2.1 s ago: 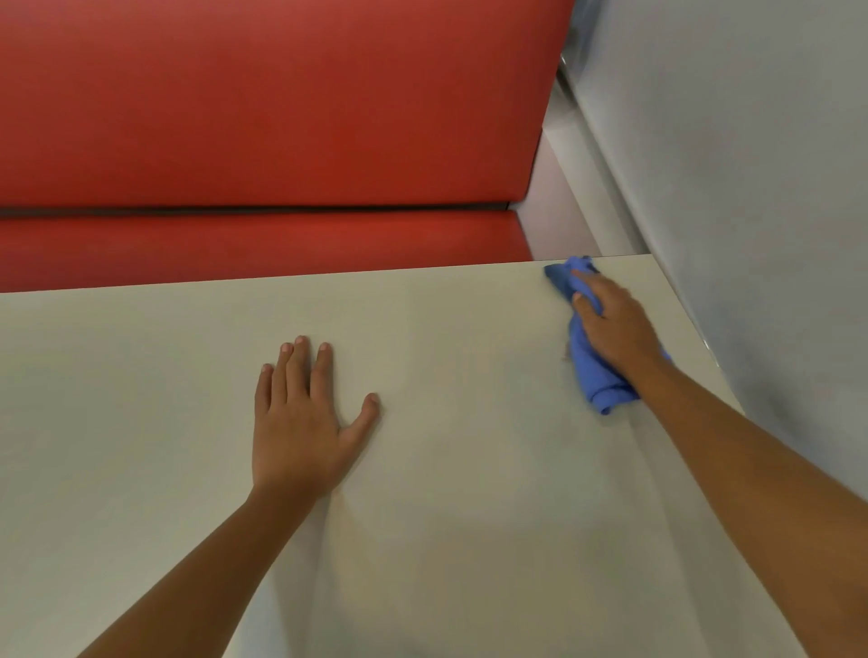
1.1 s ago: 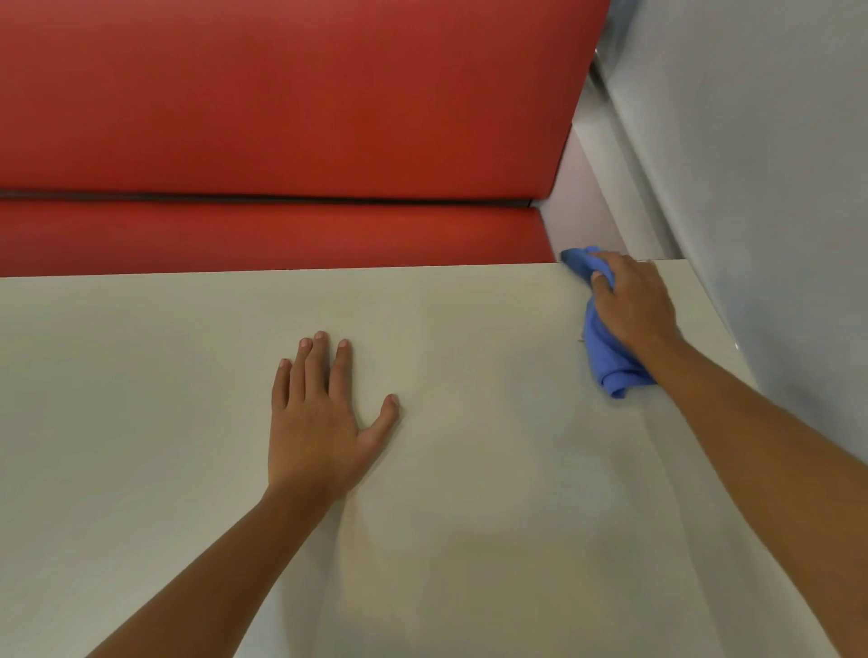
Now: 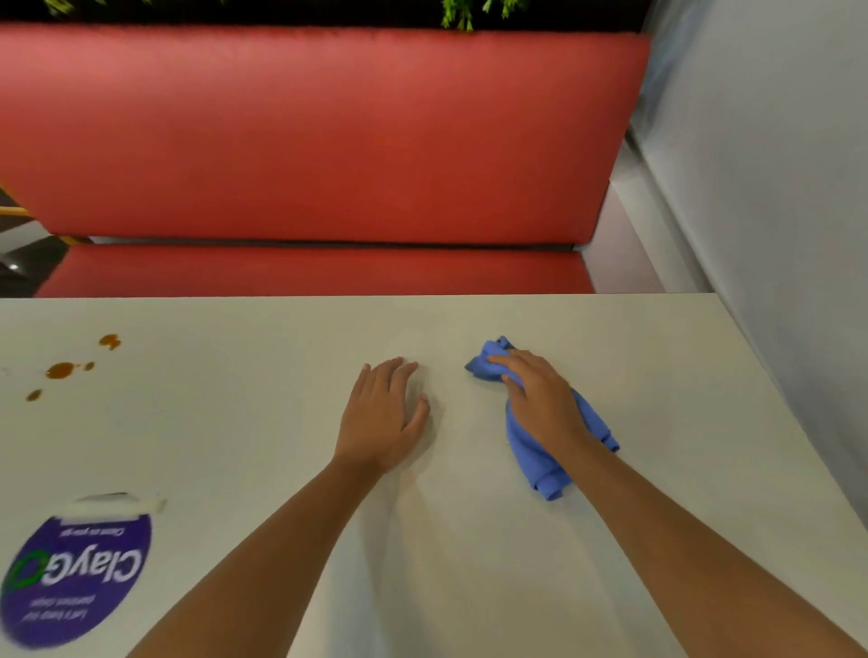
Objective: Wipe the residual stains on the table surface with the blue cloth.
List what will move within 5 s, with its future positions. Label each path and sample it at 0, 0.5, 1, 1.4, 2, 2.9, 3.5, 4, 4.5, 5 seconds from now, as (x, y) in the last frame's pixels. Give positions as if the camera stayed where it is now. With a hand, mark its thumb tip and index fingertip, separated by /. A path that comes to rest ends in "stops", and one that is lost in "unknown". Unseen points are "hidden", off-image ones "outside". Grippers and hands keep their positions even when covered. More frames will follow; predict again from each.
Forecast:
bright blue cleaning cloth: (534, 421) (426, 404) (186, 423) (203, 416) (147, 447) (142, 400) (72, 419) (107, 371) (108, 396) (92, 400)
left hand: (425, 390)/(413, 357) (170, 425)/(182, 407) outside outside outside outside outside outside outside outside
right hand: (506, 373)/(491, 353) (433, 334)/(434, 313) (189, 351)/(211, 329) (183, 368)/(220, 341) (133, 415)/(158, 376) (131, 363)/(149, 331) (52, 388)/(59, 355) (84, 343)/(106, 314) (111, 359)/(124, 323) (74, 367)/(105, 336)

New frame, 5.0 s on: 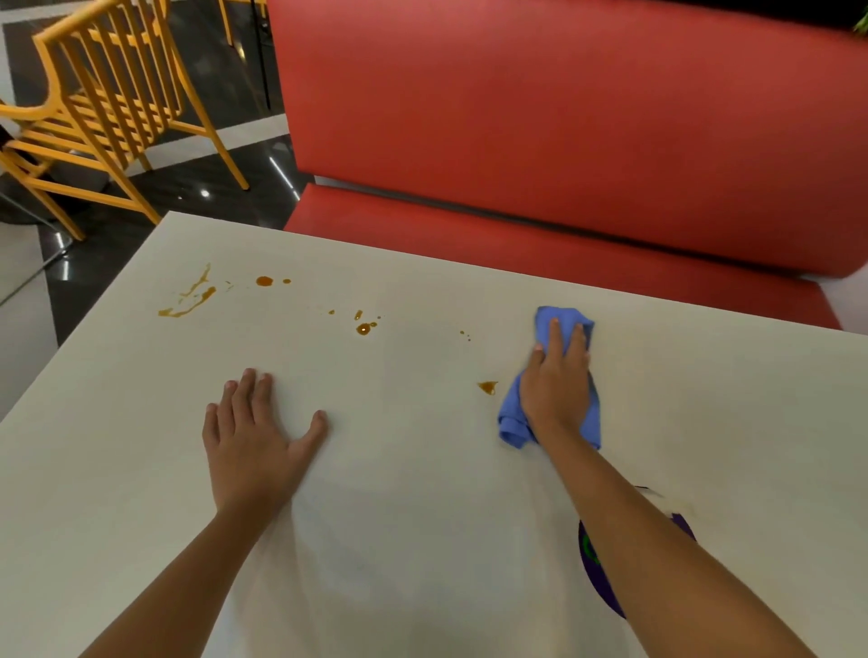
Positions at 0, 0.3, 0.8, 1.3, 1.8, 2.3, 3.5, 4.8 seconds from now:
bright blue cleaning cloth: (552, 380) (523, 410) (487, 369) (504, 394) (495, 388) (512, 398) (547, 416) (462, 413)
right hand: (543, 345)/(561, 318) (510, 370)/(502, 338) (477, 335)/(482, 309) (509, 353)/(499, 325) (518, 343)/(505, 330) (499, 356)/(529, 331) (540, 380)/(532, 346) (451, 391)/(436, 359)

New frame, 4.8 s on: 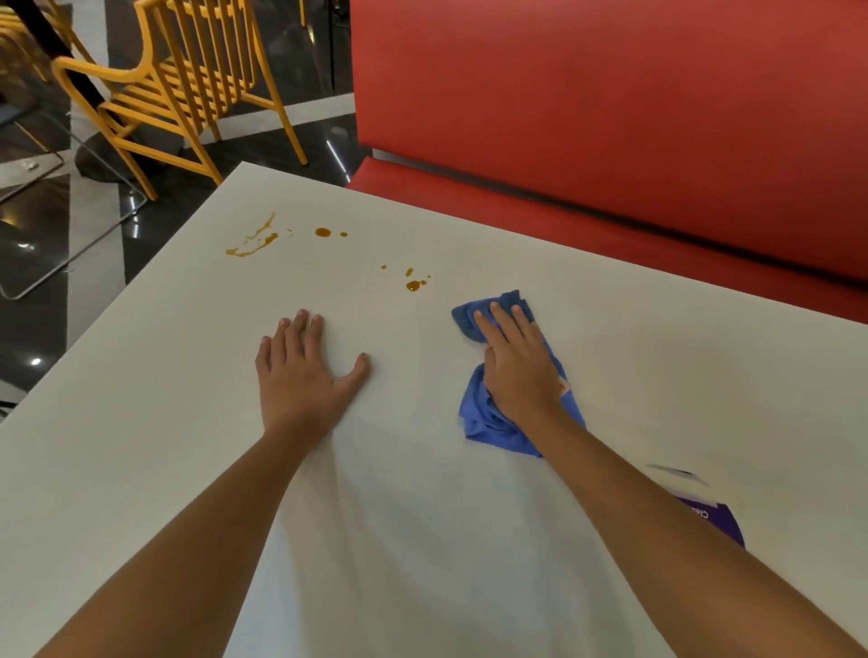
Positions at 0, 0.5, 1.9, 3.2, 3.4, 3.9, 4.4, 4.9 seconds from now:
bright blue cleaning cloth: (502, 380) (536, 369) (441, 343) (412, 277) (363, 265) (363, 281) (311, 253) (330, 259)
left hand: (365, 357)/(312, 315) (343, 353)/(313, 316) (207, 311)/(176, 278) (208, 309)/(177, 280) (210, 310)/(180, 282) (149, 286)/(120, 270) (127, 276)/(153, 304) (130, 278)/(160, 308)
right hand: (494, 356)/(481, 324) (528, 335)/(535, 308) (429, 304)/(428, 287) (406, 235)/(410, 211) (350, 224)/(354, 198) (353, 241)/(349, 217) (288, 217)/(292, 188) (313, 222)/(303, 200)

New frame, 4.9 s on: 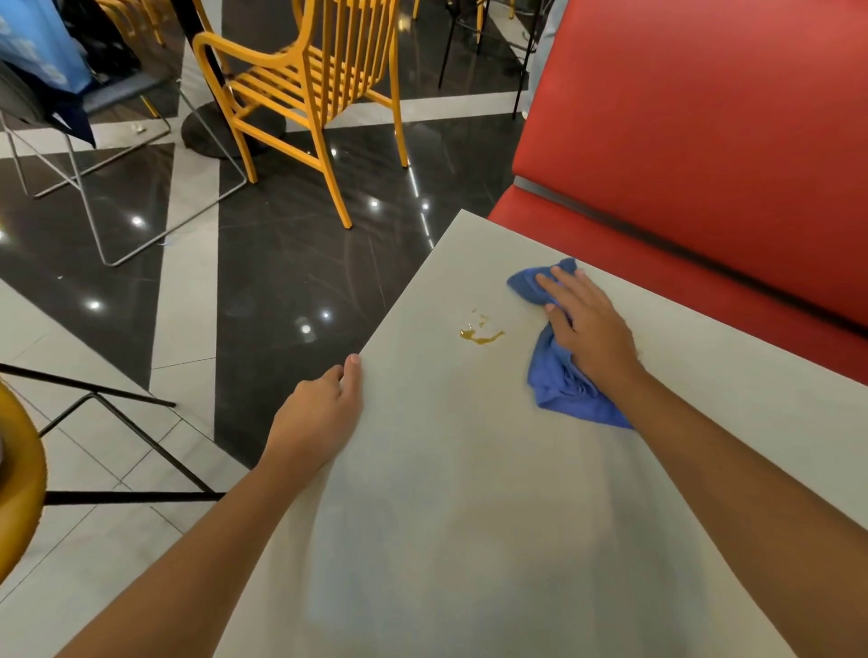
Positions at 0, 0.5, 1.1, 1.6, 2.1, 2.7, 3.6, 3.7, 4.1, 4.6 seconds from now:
bright blue cleaning cloth: (564, 350) (483, 288) (540, 355) (445, 326) (500, 337) (418, 384) (388, 546) (355, 585) outside outside
left hand: (351, 352)/(357, 377) (352, 353)/(363, 383) (352, 349)/(364, 378) (345, 349)/(361, 380) (306, 396)/(321, 411) (257, 401)/(299, 420) (314, 464)/(413, 472) (261, 520)/(380, 507) outside outside
right hand: (552, 302)/(540, 271) (461, 244)/(453, 214) (534, 304)/(530, 277) (437, 285)/(439, 256) (483, 297)/(474, 268) (381, 350)/(370, 313) (346, 493)/(357, 425) (317, 536)/(314, 462) outside/(26, 594) outside

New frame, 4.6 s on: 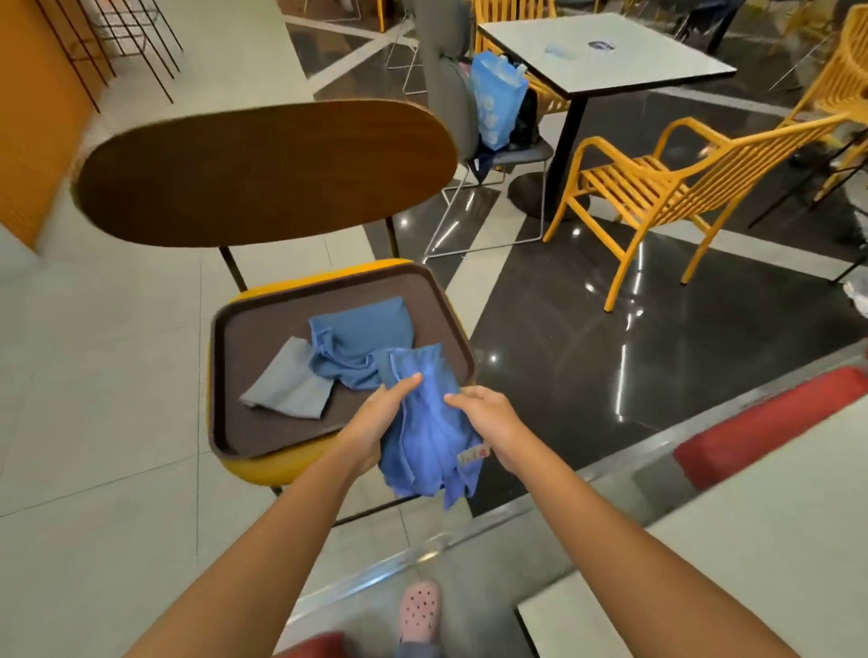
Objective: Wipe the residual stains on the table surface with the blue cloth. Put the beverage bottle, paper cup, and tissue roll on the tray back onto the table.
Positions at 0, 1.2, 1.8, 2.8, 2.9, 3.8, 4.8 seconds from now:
bright blue cleaning cloth: (427, 425) (401, 355) (401, 355) hidden hidden hidden hidden
left hand: (424, 375)/(432, 381) (448, 311)/(447, 297) outside unknown
right hand: (444, 396)/(446, 396) (517, 343)/(515, 338) outside unknown

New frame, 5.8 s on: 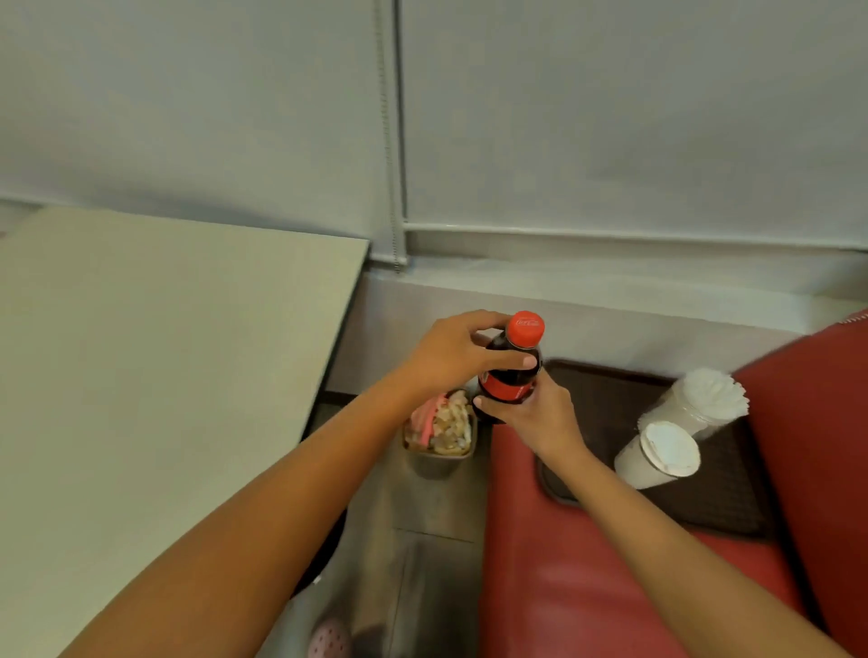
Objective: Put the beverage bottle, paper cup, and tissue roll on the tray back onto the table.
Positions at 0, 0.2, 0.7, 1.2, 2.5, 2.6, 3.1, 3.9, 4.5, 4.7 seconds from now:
cola bottle with red cap: (509, 374) (390, 352) (29, 420) outside outside outside outside hidden hidden hidden
left hand: (534, 359)/(533, 326) (408, 327)/(403, 286) outside outside outside outside (6, 481)/outside (675, 395)/(669, 371) (667, 417)/(654, 382) (666, 443)/(657, 397)
right hand: (477, 400)/(501, 364) (363, 383)/(391, 326) (26, 467)/(72, 396) outside outside outside (199, 455)/(230, 381) (712, 438)/(734, 410) (688, 482)/(724, 468) (660, 491)/(701, 478)

